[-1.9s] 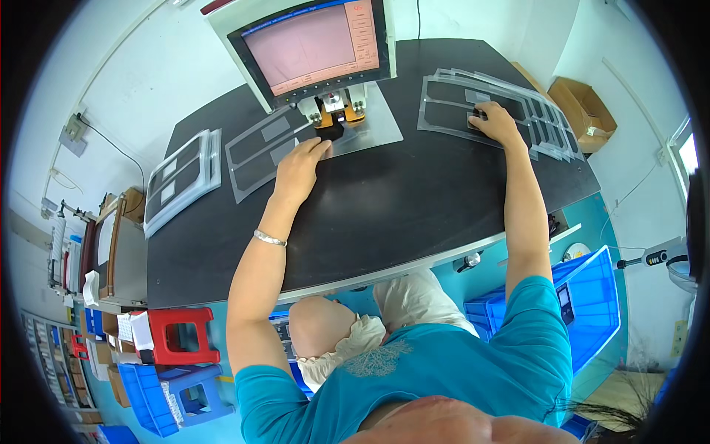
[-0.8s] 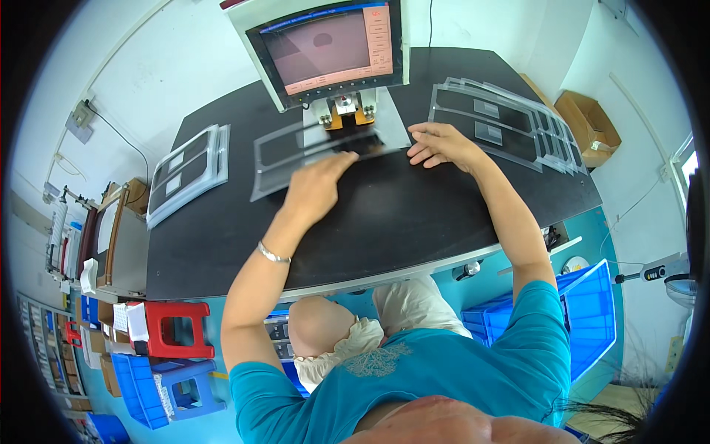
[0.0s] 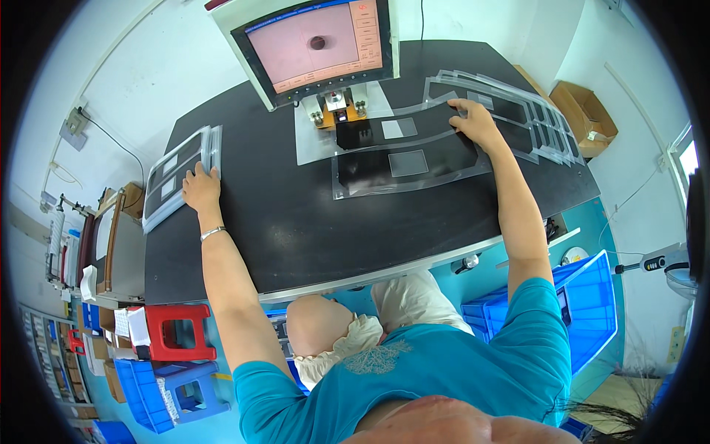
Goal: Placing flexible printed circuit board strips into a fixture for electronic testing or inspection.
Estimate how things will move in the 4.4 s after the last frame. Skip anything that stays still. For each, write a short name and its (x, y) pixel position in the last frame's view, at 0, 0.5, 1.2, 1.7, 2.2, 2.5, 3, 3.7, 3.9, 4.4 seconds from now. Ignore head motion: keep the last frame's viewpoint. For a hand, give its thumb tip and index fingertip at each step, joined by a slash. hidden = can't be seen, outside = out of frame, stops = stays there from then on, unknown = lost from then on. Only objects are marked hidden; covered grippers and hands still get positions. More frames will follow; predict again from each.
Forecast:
black printed film sheet with clear border: (405, 147) (402, 147) (401, 129) (405, 117) (404, 109) (399, 110) (405, 112) (465, 98) (490, 105) (485, 113)
black printed film sheet with clear border: (170, 175) (167, 180) (244, 162) (247, 162) (248, 161) (249, 165) (255, 168) (282, 172) (292, 168) (292, 167)
left hand: (211, 170)/(196, 163) (194, 167)/(189, 170) (296, 158)/(301, 148) (299, 164)/(306, 147) (299, 164)/(307, 147) (304, 164)/(310, 148) (313, 168)/(318, 149) (341, 186)/(349, 165) (351, 187)/(360, 166) (351, 187)/(359, 165)
right hand: (454, 118)/(451, 101) (449, 118)/(446, 102) (452, 113)/(453, 95) (454, 108)/(461, 88) (452, 102)/(461, 84) (448, 109)/(455, 88) (454, 110)/(458, 89) (517, 100)/(516, 78) (539, 111)/(543, 93) (459, 108)/(458, 90)

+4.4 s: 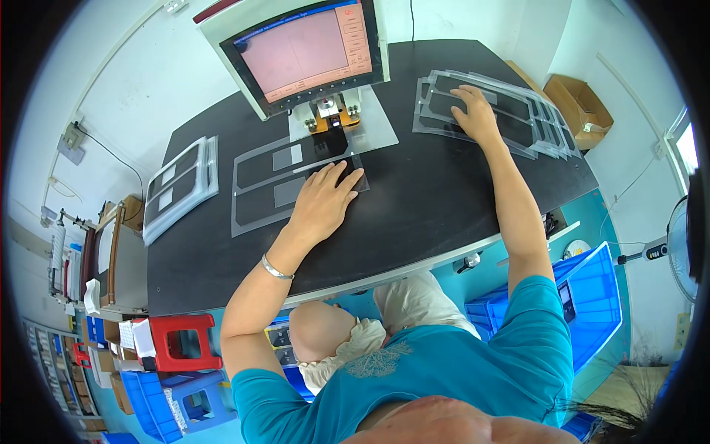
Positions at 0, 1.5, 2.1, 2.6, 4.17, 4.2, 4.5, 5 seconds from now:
black printed film sheet with clear border: (291, 174) (282, 158) (284, 156) (277, 142) (396, 150) (398, 150) stops
left hand: (351, 191)/(358, 169) (341, 169)/(343, 148) (322, 176)/(332, 165) (311, 155)/(326, 141) (204, 177)/(191, 172) (205, 178)/(192, 174) (205, 178)/(191, 175) (205, 178)/(194, 181)
right hand: (455, 107)/(454, 89) (386, 147)/(412, 141) (385, 148)/(412, 140) (384, 147)/(410, 139) (442, 118)/(438, 101) stops

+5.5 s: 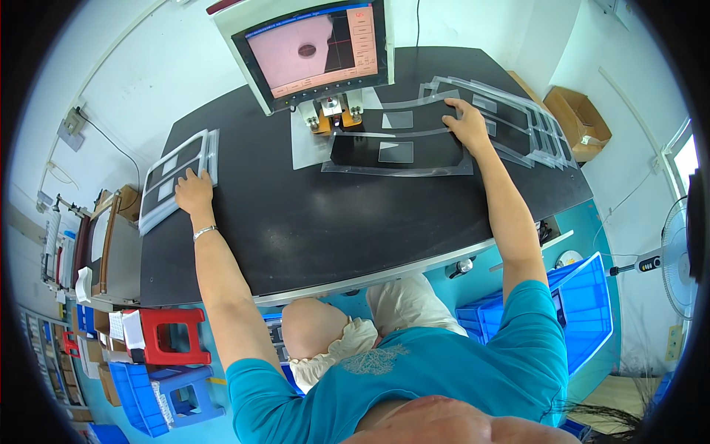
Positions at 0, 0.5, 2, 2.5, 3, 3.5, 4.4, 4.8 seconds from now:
black printed film sheet with clear border: (397, 135) (396, 132) (399, 120) (399, 120) (399, 120) (433, 106) (462, 115) (458, 112)
black printed film sheet with clear border: (169, 178) (168, 177) (251, 172) (253, 174) (261, 176) (269, 178) (296, 170) (305, 166)
left hand: (203, 170)/(187, 168) (190, 168)/(184, 177) (307, 173)/(313, 155) (311, 175)/(317, 157) unknown
right hand: (445, 117)/(448, 100) (443, 115)/(444, 100) (449, 113)/(454, 95) (450, 111)/(455, 94) (448, 113)/(453, 96) (482, 96)/(487, 73) (426, 112)/(425, 100) (388, 145)/(387, 141)

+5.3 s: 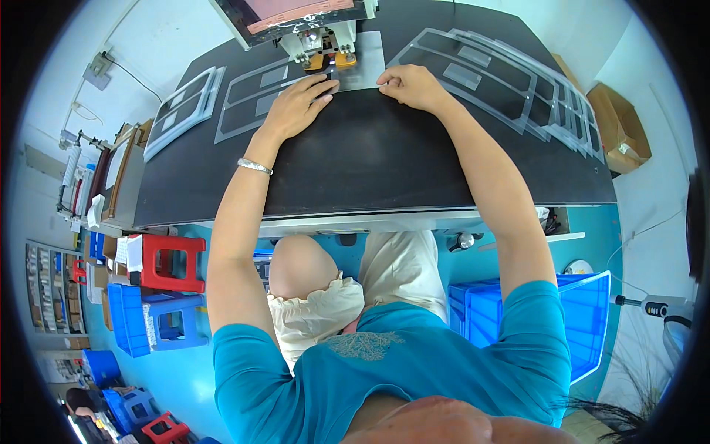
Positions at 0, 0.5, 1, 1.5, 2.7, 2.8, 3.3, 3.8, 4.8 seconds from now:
black printed film sheet with clear border: (271, 90) (279, 86) (274, 75) (266, 74) (383, 89) (384, 87) (401, 93) (398, 79) (391, 75)
left hand: (327, 96)/(334, 81) (315, 98)/(319, 88) (317, 80)/(320, 74) (317, 79)/(321, 73) (341, 105)/(338, 87) (340, 104)/(337, 85) (310, 77)/(306, 66) (208, 104)/(198, 102) (199, 104)/(194, 105)
right hand: (382, 87)/(381, 81) (384, 88)/(381, 81) (384, 92)/(381, 85) (387, 93)/(384, 86) (458, 79)/(459, 63) (457, 78)/(459, 61) (463, 81)/(464, 66) (459, 74)/(465, 57) (454, 73)/(458, 55)

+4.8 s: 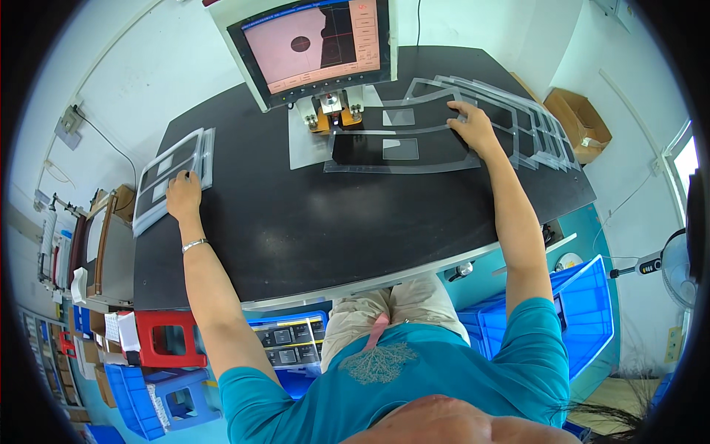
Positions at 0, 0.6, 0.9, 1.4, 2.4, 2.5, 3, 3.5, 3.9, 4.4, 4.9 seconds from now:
black printed film sheet with clear border: (399, 132) (404, 118) (403, 115) (401, 116) (487, 116) stops
black printed film sheet with clear border: (163, 176) (204, 153) (254, 166) (250, 167) (284, 168) (283, 168) (280, 151) (279, 150) (278, 152) (274, 147) (275, 138)
left hand: (192, 171)/(184, 172) (230, 147)/(228, 142) (301, 173)/(304, 163) (310, 174)/(311, 154) (350, 192)/(351, 165) (342, 196)/(346, 167) (334, 169)/(336, 151) (333, 170)/(336, 152) (328, 171)/(334, 153) (310, 161)/(320, 151) (309, 149)/(319, 139)
right hand: (450, 122)/(449, 103) (454, 113)/(458, 97) (453, 112)/(457, 96) (447, 114)/(456, 96) (452, 119)/(460, 105) (454, 118)/(462, 105) (445, 111)/(453, 103) (449, 110)/(454, 102) (450, 110)/(455, 102) (446, 111)/(449, 101) (439, 110)/(440, 102)

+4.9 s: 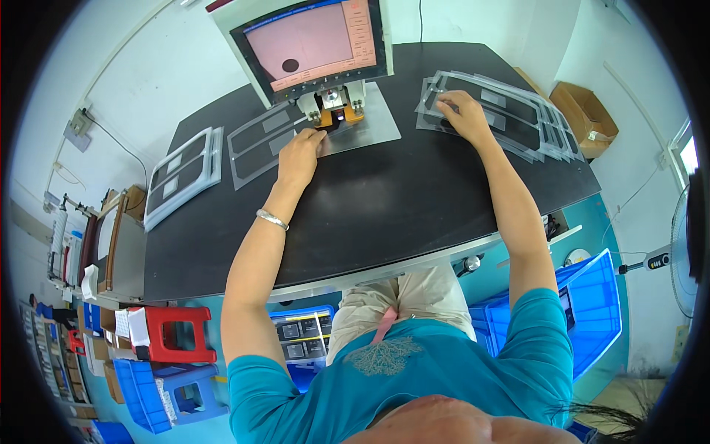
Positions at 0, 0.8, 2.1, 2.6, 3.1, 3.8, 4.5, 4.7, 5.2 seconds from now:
black printed film sheet with clear border: (280, 133) (352, 167) (400, 146) (398, 128) (401, 128) (404, 111) (408, 110) (405, 112) (472, 112)
black printed film sheet with clear border: (172, 174) (172, 174) (209, 159) (246, 157) (247, 159) (250, 161) (253, 159) (251, 159) (289, 164)
left hand: (313, 144)/(323, 134) (378, 204)/(389, 189) (241, 142)/(242, 133) (297, 159)/(298, 148) (297, 161)/(298, 148) (304, 165)/(308, 149) (305, 164)/(309, 148) (305, 164)/(308, 147) (349, 185)/(357, 165)
right hand: (439, 104)/(440, 95) (401, 137)/(400, 120) (448, 121)/(447, 104) (449, 112)/(452, 94) (452, 114)/(453, 95) (454, 104)/(460, 87) (456, 105)/(462, 88) (453, 109)/(459, 87) (495, 105)/(505, 88)

